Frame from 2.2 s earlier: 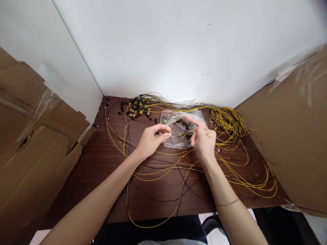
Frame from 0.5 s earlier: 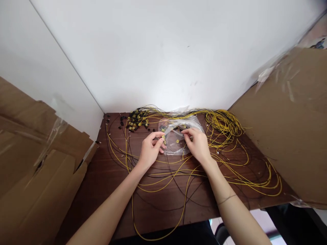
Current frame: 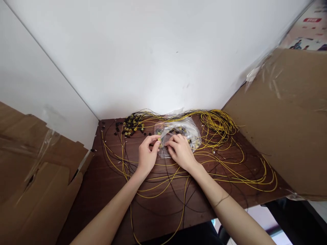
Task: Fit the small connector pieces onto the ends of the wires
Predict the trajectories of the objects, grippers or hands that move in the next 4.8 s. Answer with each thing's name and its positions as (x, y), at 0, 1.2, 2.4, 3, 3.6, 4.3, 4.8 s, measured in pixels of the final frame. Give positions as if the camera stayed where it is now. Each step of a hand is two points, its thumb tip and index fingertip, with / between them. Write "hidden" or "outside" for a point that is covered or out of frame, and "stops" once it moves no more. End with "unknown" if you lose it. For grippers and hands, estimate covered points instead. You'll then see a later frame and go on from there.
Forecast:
small black connector piece: hidden hidden (160, 145) (166, 142) (166, 141) (164, 143) (165, 143)
left hand: (160, 141)/(161, 137) (159, 143)/(160, 139) (159, 142)/(158, 138) (160, 144)/(160, 140) (162, 146)/(162, 142) stops

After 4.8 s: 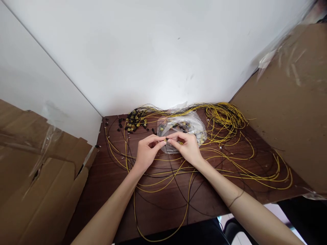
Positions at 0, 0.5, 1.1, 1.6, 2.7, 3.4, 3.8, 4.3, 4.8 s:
black wire with yellow connector: (169, 158) (169, 159) (170, 158) (175, 161) (180, 160) (164, 129) (174, 116) (199, 90) (167, 113)
left hand: (166, 143)/(167, 139) (166, 143)/(166, 140) (166, 144)/(166, 141) (168, 145)/(168, 134) (169, 146)/(172, 139) (135, 127)/(133, 124) (124, 124)/(121, 123) (121, 122)/(119, 120) (135, 128)/(132, 118)
right hand: (169, 141)/(166, 139) (169, 141)/(165, 139) (167, 143)/(166, 140) (166, 143)/(167, 140) (168, 141)/(166, 142) (209, 114)/(200, 119) (250, 104)/(256, 100) (320, 49)/(317, 41) (189, 122)/(186, 117)

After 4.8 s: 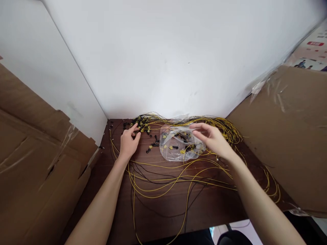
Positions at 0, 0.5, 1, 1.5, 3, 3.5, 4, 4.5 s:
thin black wire: hidden (156, 215) (156, 215) (156, 214) (182, 144) (165, 151) (169, 153) (174, 148)
left hand: (140, 133)/(139, 123) (133, 134)/(134, 121) (126, 136)/(131, 133) (134, 139)/(134, 140) (170, 150)/(171, 156) (170, 153)/(163, 162) (171, 152)/(170, 159) (171, 157)/(171, 164)
right hand: (193, 133)/(190, 128) (154, 165)/(154, 163) (157, 163)/(155, 164) (157, 163)/(154, 164) (208, 130)/(206, 130) (167, 151)/(165, 151) (171, 152)/(170, 154) (184, 140)/(181, 138)

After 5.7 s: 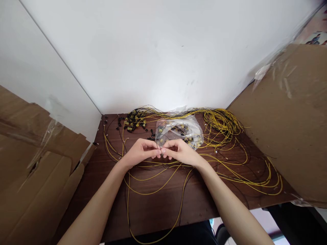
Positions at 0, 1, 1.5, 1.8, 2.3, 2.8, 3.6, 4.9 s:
thin black wire: (160, 150) (160, 151) (159, 150) (160, 152) (160, 149) (159, 148) (156, 148) (157, 142)
left hand: (162, 152)/(162, 155) (157, 142)/(159, 145) (159, 144)/(159, 151) (162, 152)/(162, 153) (163, 152)/(164, 153) (164, 150)/(163, 152) (151, 134)/(151, 137) (160, 140)/(161, 145)
right hand: (161, 153)/(161, 156) (161, 160)/(163, 164) (161, 159)/(165, 164) (161, 159)/(164, 164) (160, 158)/(164, 163) (160, 159)/(166, 164) (161, 159)/(170, 163) (161, 149)/(163, 158)

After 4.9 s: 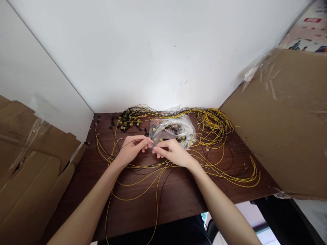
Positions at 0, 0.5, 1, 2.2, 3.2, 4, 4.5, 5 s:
thin black wire: (149, 141) (143, 139) (142, 143) (149, 129) (124, 148) (124, 139) stops
small black connector piece: (165, 140) (165, 140) (165, 140) (165, 140) (166, 140) (155, 141) (153, 138) (153, 138)
left hand: (152, 140)/(154, 144) (151, 139)/(154, 139) (152, 142)/(155, 131) (138, 130)/(142, 131) (145, 134)/(149, 133) (155, 145)/(157, 139) (153, 142)/(154, 138) (153, 141)/(154, 138)
right hand: (154, 149)/(155, 157) (158, 141)/(155, 147) (160, 138)/(156, 142) (181, 122)/(180, 126) (167, 141)/(167, 141) (156, 142)/(154, 141) (158, 140)/(158, 138) (158, 141)/(160, 144)

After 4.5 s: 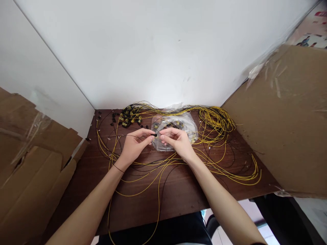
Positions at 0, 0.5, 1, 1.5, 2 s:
right hand: (160, 137)/(161, 135) (160, 137)/(162, 141) stops

